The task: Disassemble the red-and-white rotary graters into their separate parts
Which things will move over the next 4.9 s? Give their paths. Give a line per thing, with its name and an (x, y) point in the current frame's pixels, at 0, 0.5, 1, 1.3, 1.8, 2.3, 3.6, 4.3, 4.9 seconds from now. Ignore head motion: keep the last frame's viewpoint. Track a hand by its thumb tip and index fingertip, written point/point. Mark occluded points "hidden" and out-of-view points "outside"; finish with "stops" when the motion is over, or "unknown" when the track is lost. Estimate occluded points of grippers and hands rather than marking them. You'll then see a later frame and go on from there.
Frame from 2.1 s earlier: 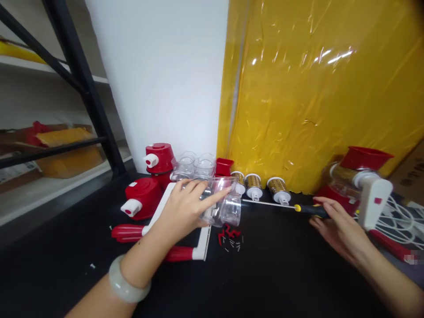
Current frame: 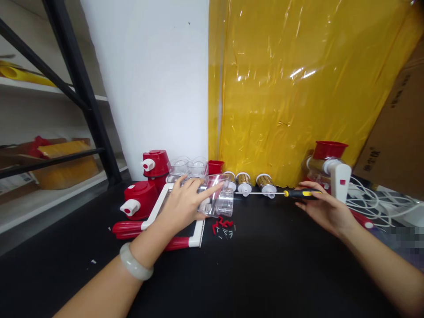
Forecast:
black and yellow screwdriver: (284, 193) (281, 194) (281, 196) (282, 194) (281, 193) (281, 194) (275, 202) (267, 213) (265, 213)
clear plastic grater housing: (212, 193) (210, 190) (210, 189) (211, 191) (211, 191) (210, 191) (215, 192) (240, 192) (234, 191)
clear plastic mounting collar: (225, 205) (223, 203) (223, 201) (224, 203) (224, 202) (223, 202) (227, 204) (238, 213) (238, 213)
left hand: (205, 212)/(220, 184) (204, 211)/(218, 184) (202, 209)/(217, 182) (203, 211)/(218, 183) (203, 212)/(218, 183) (203, 211)/(217, 183) (205, 207)/(227, 186) (233, 190)/(258, 196) (219, 196)/(249, 190)
right hand: (311, 189)/(304, 185) (311, 184)/(300, 189) (311, 182)/(298, 193) (306, 192)/(301, 185) (307, 187)/(297, 187) (311, 182)/(299, 190) (293, 194)/(290, 199) (269, 220)/(264, 209) (246, 211)/(240, 208)

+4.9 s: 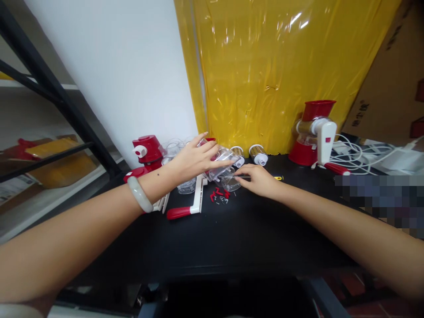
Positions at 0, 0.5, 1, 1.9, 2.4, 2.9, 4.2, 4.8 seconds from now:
clear plastic grater housing: (221, 163) (205, 149) (218, 141) (272, 142) (266, 142) stops
clear plastic mounting collar: (231, 184) (231, 184) (231, 184) (231, 184) (231, 184) (229, 182) (206, 170) (178, 171)
left hand: (209, 170)/(235, 160) (209, 174)/(202, 127) (223, 174)/(205, 134) (202, 187)/(203, 179) (203, 186)/(204, 177) (203, 185)/(205, 178) (195, 182)/(196, 167) (167, 173)/(171, 173)
right hand: (236, 179)/(230, 178) (235, 161)/(233, 143) (217, 150)/(232, 118) (265, 142)/(282, 131) (257, 144)/(274, 132) (238, 183)/(235, 179) (210, 166)/(211, 165) (180, 173)/(187, 172)

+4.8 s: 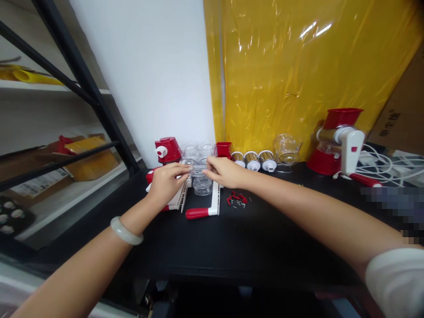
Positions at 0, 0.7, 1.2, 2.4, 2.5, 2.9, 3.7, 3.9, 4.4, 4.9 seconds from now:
clear plastic mounting collar: (200, 171) (200, 180) stops
left hand: (190, 172)/(192, 173) (193, 180)/(193, 172) (193, 180)/(194, 176) (195, 180)/(196, 174) (195, 180)/(196, 175) (191, 178)/(193, 172) stops
right hand: (202, 173)/(208, 173) (201, 181)/(204, 180) (201, 185)/(206, 181) (201, 193)/(198, 176) (201, 193)/(198, 176) (201, 195)/(198, 176) (199, 191)/(199, 176) stops

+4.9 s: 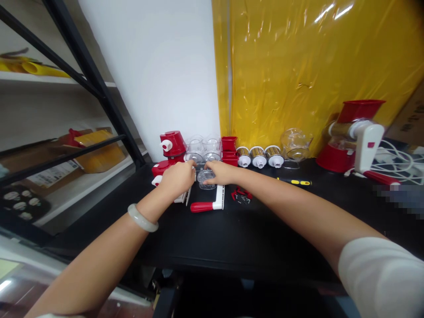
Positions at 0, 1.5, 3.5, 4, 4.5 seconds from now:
red grater base with clear housing: (339, 147) (339, 144) (326, 196) (309, 191) (292, 187)
red food pusher: (360, 110) (355, 108) (331, 139) (318, 138) (306, 137)
white crank handle with red grip: (367, 154) (363, 153) (307, 208) (278, 200) (252, 192)
metal grater drum with white ends: (341, 130) (341, 127) hidden hidden (301, 163)
right hand: (203, 185)/(204, 170) (343, 103)/(362, 87) (288, 126)/(306, 119) unknown

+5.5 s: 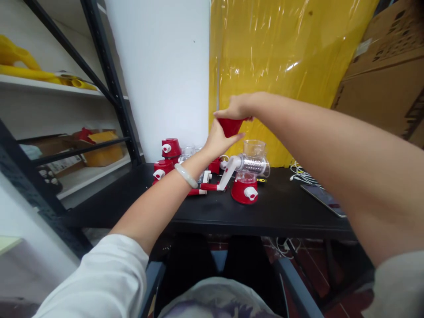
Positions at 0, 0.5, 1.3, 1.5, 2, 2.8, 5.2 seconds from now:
red grater base with clear housing: (248, 177) (248, 177) (248, 177) (248, 177) (248, 177) (247, 175) (276, 159)
red food pusher: (229, 126) (211, 144) (214, 158) stops
white crank handle with red grip: (225, 178) (225, 178) (225, 178) (225, 178) (225, 178) (230, 167) (195, 143)
metal grater drum with white ends: (254, 165) (254, 165) hidden hidden hidden (253, 163) (286, 144)
left hand: (241, 133)/(230, 116) (211, 152)/(202, 139) (196, 164)/(196, 161) (195, 165)/(195, 162) (198, 166)/(198, 163) (239, 161)/(234, 159) (191, 114)/(194, 123)
right hand: (213, 110)/(228, 114) (211, 141)/(211, 139) (214, 158)/(212, 153) (212, 160)/(212, 155) unknown

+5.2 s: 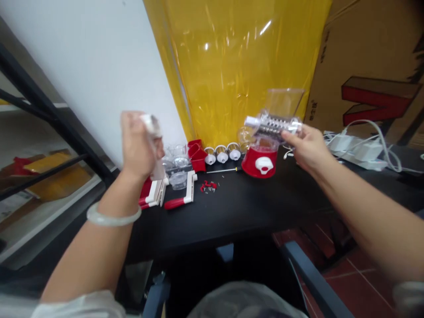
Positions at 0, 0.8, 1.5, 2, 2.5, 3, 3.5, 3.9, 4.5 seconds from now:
clear plastic grater housing: (248, 139) (248, 139) (248, 139) (248, 139) (248, 139) (248, 139) (245, 134) (235, 122) (235, 122)
red grater base with clear housing: (266, 145) (241, 165) (244, 166) stops
white crank handle with red grip: (154, 150) (211, 211) (209, 211) (209, 199) stops
metal grater drum with white ends: (275, 125) (240, 151) (256, 155) (232, 138) (216, 127) (215, 139) (215, 139) (212, 135) (212, 135)
left hand: (130, 111)/(147, 122) (226, 173)/(225, 185) (226, 177)/(224, 186) (199, 134)/(198, 136) (222, 135)/(212, 129) (220, 145)/(211, 138) (222, 145)/(213, 138) (223, 156)/(222, 154) (237, 182)/(237, 178)
right hand: (282, 134)/(284, 131) (245, 155)/(245, 152) (264, 151)/(261, 150) unknown

